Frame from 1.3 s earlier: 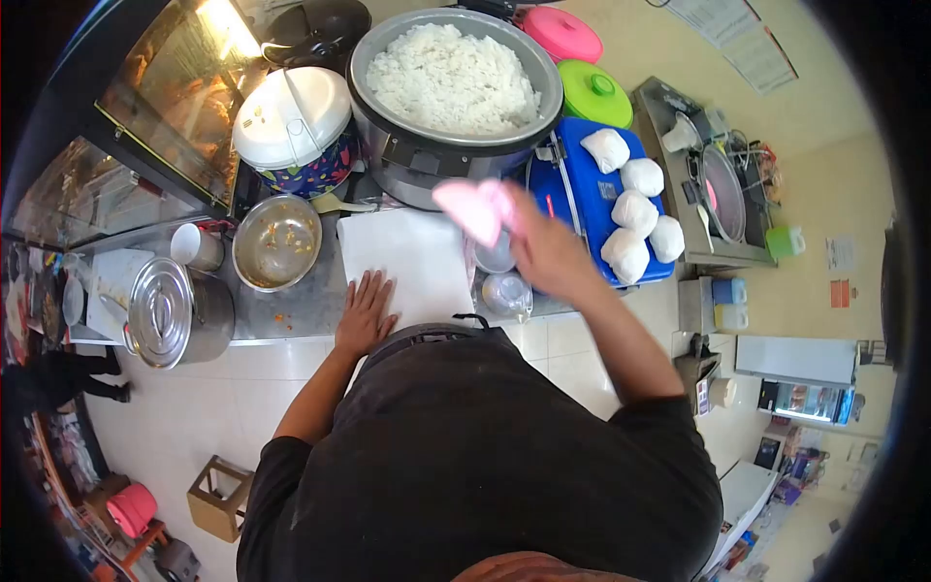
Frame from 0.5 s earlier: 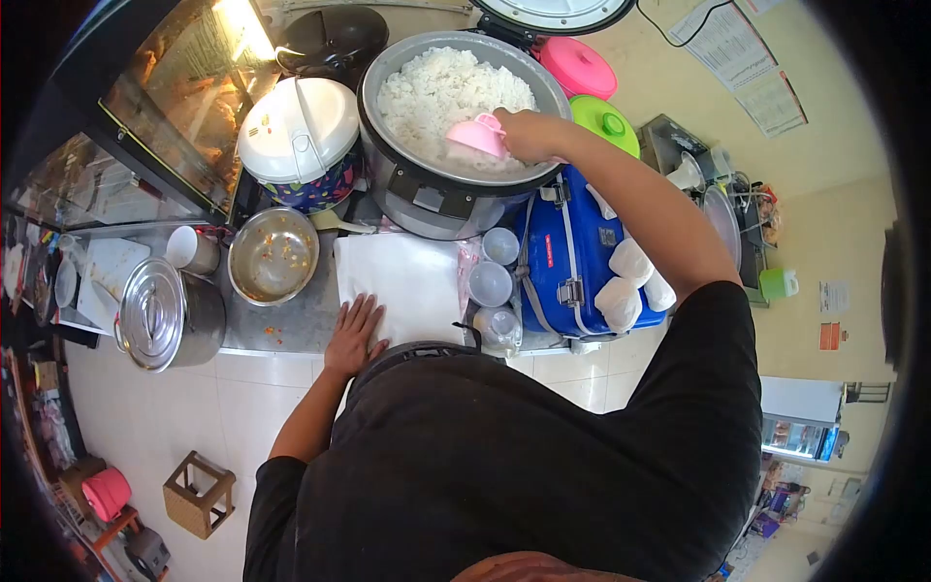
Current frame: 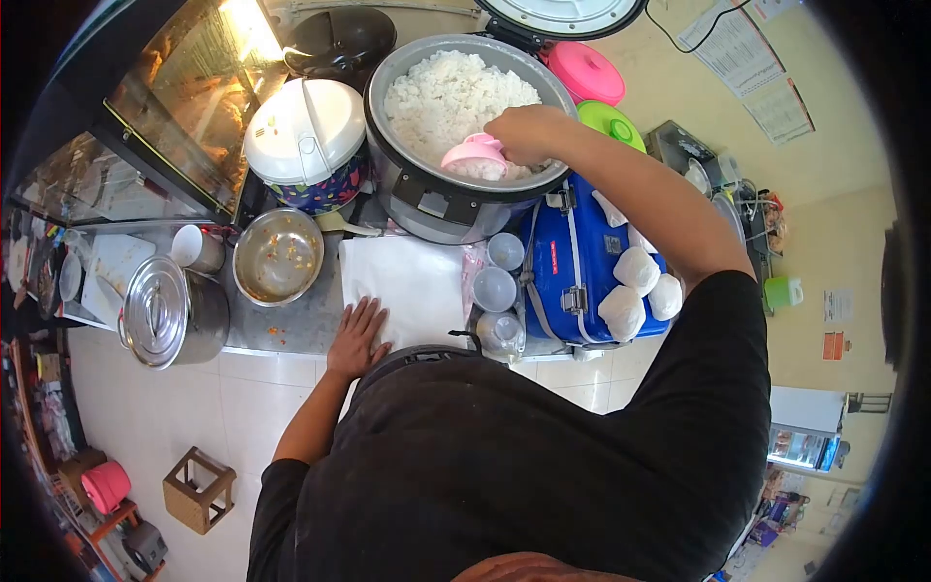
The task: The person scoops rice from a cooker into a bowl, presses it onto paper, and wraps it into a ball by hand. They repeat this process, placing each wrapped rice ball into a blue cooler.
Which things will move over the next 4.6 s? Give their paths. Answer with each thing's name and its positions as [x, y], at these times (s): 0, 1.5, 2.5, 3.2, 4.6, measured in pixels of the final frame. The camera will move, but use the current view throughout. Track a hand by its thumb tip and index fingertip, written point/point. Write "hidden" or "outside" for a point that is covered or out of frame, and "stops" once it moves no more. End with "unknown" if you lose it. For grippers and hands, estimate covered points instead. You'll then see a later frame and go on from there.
pink plastic rice scoop: [477, 154] [397, 304] [511, 270] stops
left hand: [389, 344]/[384, 310] [382, 366]/[381, 347] [377, 331]/[372, 323] [352, 327]/[355, 336] [359, 303]/[363, 284]
right hand: [512, 156]/[504, 144] [420, 325]/[400, 294] [440, 331]/[442, 313] [456, 327]/[461, 331] [436, 305]/[433, 280]

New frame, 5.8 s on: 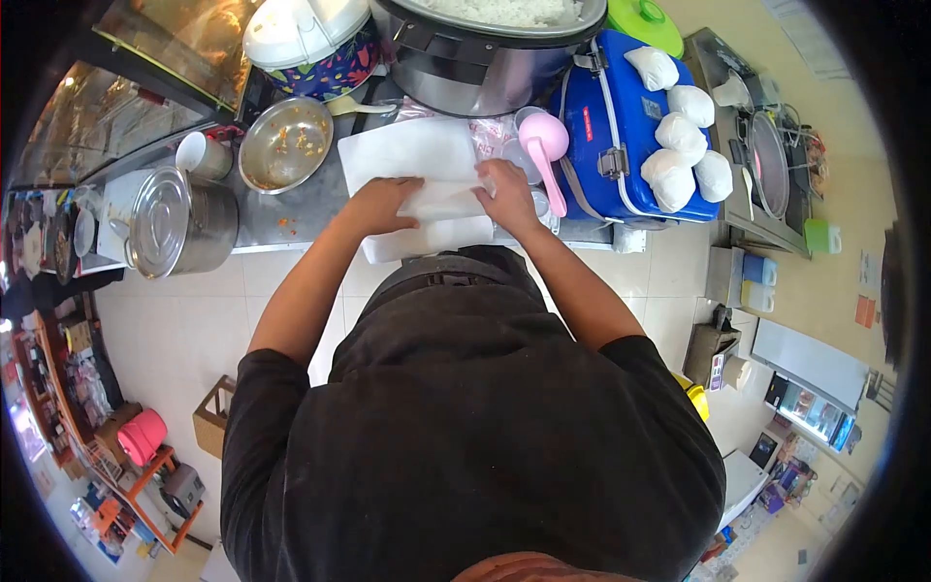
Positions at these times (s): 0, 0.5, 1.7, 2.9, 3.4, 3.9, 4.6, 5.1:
white paper rice wrapper: [435, 198] [446, 192] [418, 202] [417, 199] [438, 176] [491, 192] [655, 96] [657, 95]
left hand: [415, 227]/[420, 182] [403, 223]/[416, 193] [392, 218]/[390, 211] [391, 214]/[395, 199] [421, 200]/[417, 166] [448, 197]/[494, 177] [397, 225]/[400, 191] [396, 215]/[400, 183]
right hand: [480, 193]/[478, 180] [489, 165]/[484, 160] [443, 209]/[446, 200] [444, 207]/[441, 198] [436, 195]/[445, 164] [490, 195]/[472, 172] [655, 83]/[678, 68] [545, 169]/[549, 138]

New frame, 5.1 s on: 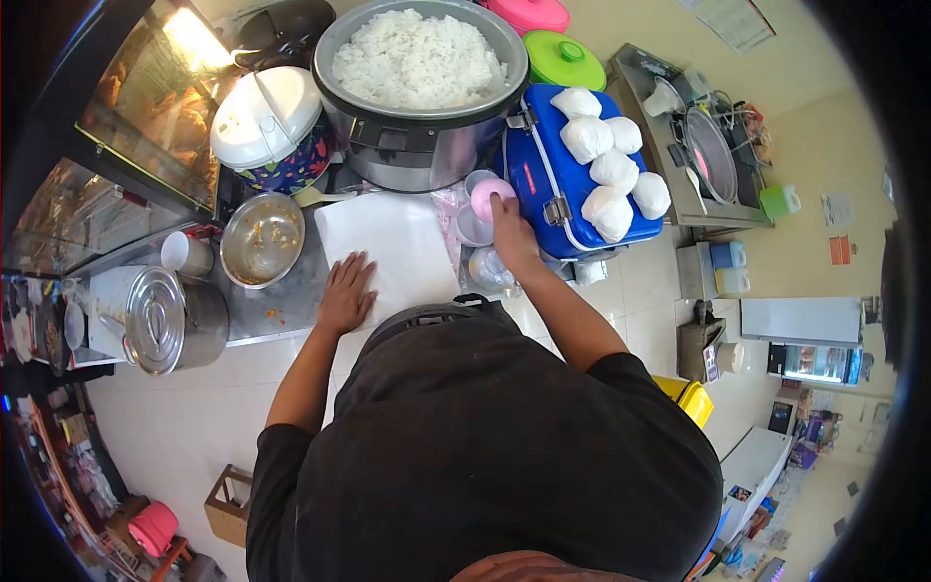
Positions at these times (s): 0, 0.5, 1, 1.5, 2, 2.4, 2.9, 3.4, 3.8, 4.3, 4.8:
pink plastic rice scoop: [492, 199] [433, 34] [420, 105] [412, 65] [389, 262] [380, 260] [481, 194] stops
white paper rice wrapper: [390, 253] [390, 253] [390, 253] [390, 253] [390, 253] [390, 253] [376, 264] [377, 266] [381, 272] stops
left hand: [373, 294]/[372, 264] [373, 292]/[370, 263] [372, 291]/[370, 261] [371, 292]/[369, 261] [375, 318]/[372, 299] [375, 315]/[373, 302] [362, 285]/[359, 288] [369, 309]/[362, 301] [350, 302]/[348, 305] [347, 298]/[343, 287] [337, 280]/[339, 295]
right hand: [500, 227]/[498, 198] [464, 35]/[462, 19] [441, 104]/[430, 99] [433, 87]/[415, 82] [402, 267]/[386, 237] [392, 266]/[382, 232] [487, 214]/[501, 175] [437, 273]/[435, 268] [446, 271]/[446, 274] [437, 268]/[434, 273] [432, 254]/[436, 266]

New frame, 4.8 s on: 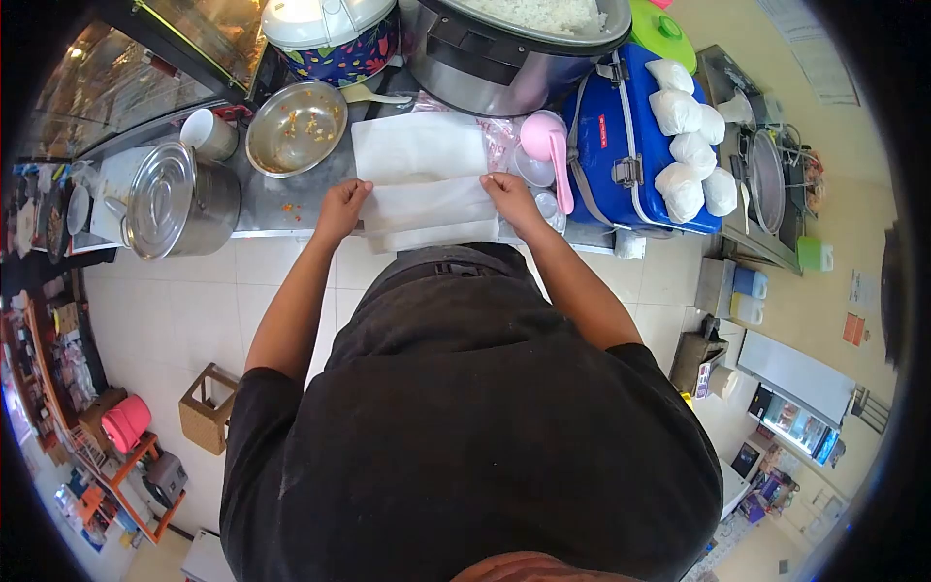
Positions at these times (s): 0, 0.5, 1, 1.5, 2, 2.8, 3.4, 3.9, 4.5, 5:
white paper rice wrapper: [423, 183] [424, 180] [422, 166] [427, 158] [425, 173] [427, 185] [435, 184] [443, 192] [418, 191] [423, 185]
left hand: [370, 184]/[368, 200] [381, 173]/[370, 185] [376, 157]/[374, 146] [385, 146]/[403, 110] [377, 157]/[388, 147] [369, 179]/[368, 163] [413, 196]/[445, 162] [399, 197]/[420, 171] [391, 202]/[391, 186] [394, 189]/[390, 170]
right hand: [480, 180]/[481, 194] [477, 176]/[487, 176] [459, 161]/[457, 151] [462, 167]/[474, 142] [472, 180]/[470, 172] [496, 191]/[490, 184] [485, 203]/[481, 200] [496, 195]/[490, 190] [444, 213]/[445, 195] [452, 188]/[458, 166]

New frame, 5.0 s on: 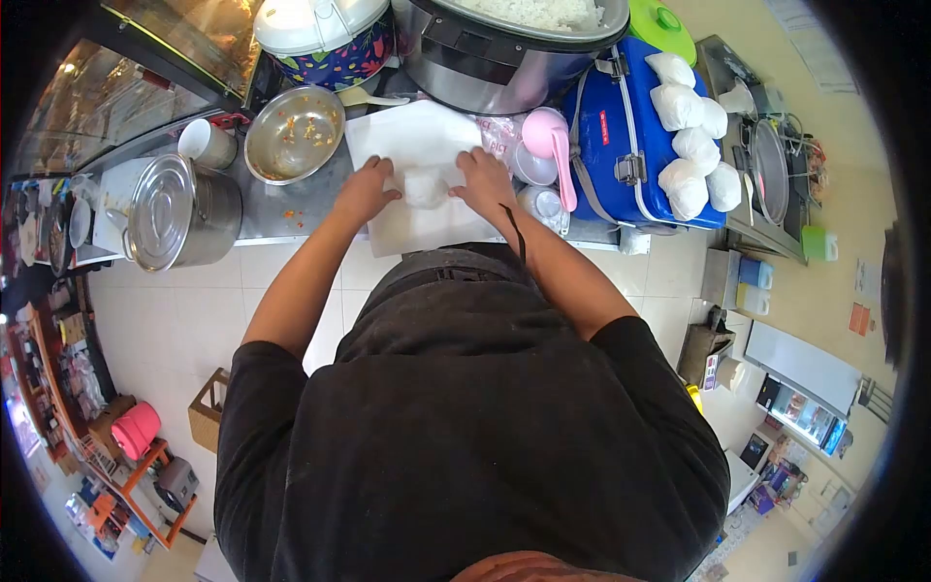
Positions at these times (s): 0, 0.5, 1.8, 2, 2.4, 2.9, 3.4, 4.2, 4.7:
pink plastic rice scoop: [547, 138] [547, 138] [547, 138] [547, 138] [547, 138] [547, 138] [546, 132] outside [479, 15]
white paper rice wrapper: [425, 186] [424, 187] [454, 208] [481, 227] [743, 86] [697, 81] stops
white paper rice wrapper: hidden hidden [448, 147] [448, 147] [448, 147] [440, 170] [426, 172] stops
left hand: [395, 192]/[390, 173] [402, 190]/[400, 177] [464, 243]/[477, 176] [473, 232]/[529, 187] [416, 235]/[438, 181] [406, 230]/[417, 197] [396, 227]/[401, 210] [402, 228]/[403, 193] [400, 226]/[395, 213]
right hand: [453, 189]/[459, 167] [448, 185]/[444, 178] [473, 185]/[435, 187] [494, 198]/[459, 194] [739, 75]/[749, 78] [701, 73]/[696, 78] [555, 161]/[578, 118] outside [510, 13]/[502, 10]

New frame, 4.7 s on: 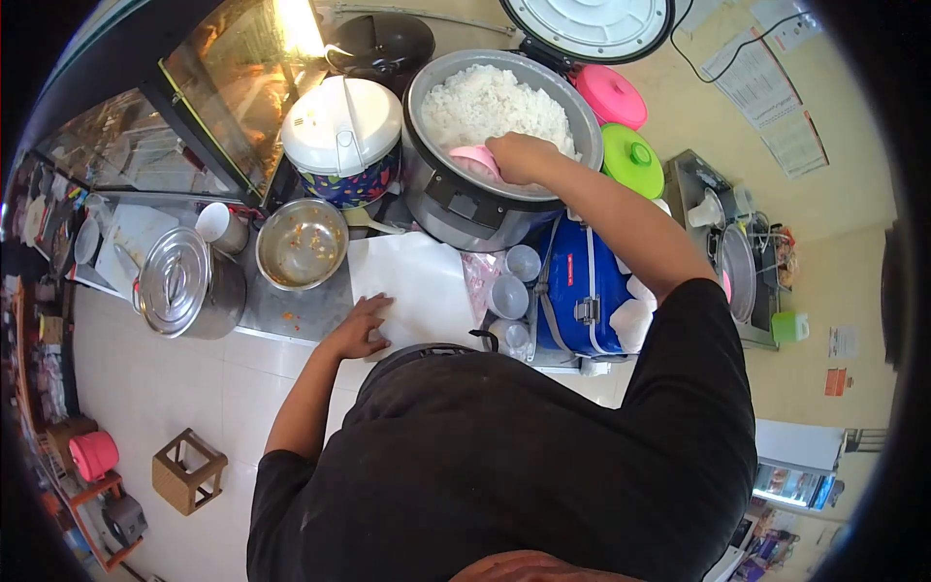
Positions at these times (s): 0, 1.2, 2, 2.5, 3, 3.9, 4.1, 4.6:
pink plastic rice scoop: [474, 159] [413, 313] [499, 268] [521, 275] stops
white paper rice wrapper: [415, 290] [415, 290] [415, 290] [414, 293] [405, 304] [403, 296] [406, 302] [410, 324]
left hand: [385, 346]/[382, 334] [376, 352]/[380, 346] [385, 346]/[381, 339] [377, 329]/[370, 333] [359, 325]/[360, 337] [357, 295]/[354, 291] [368, 300]/[372, 287] [360, 329]/[363, 324]
right hand: [500, 166]/[494, 160] [428, 330]/[416, 299] [505, 287]/[520, 252] [463, 343]/[466, 311] [458, 324]/[458, 332] [439, 287]/[443, 265] [439, 297]/[443, 285] [456, 333]/[459, 326]

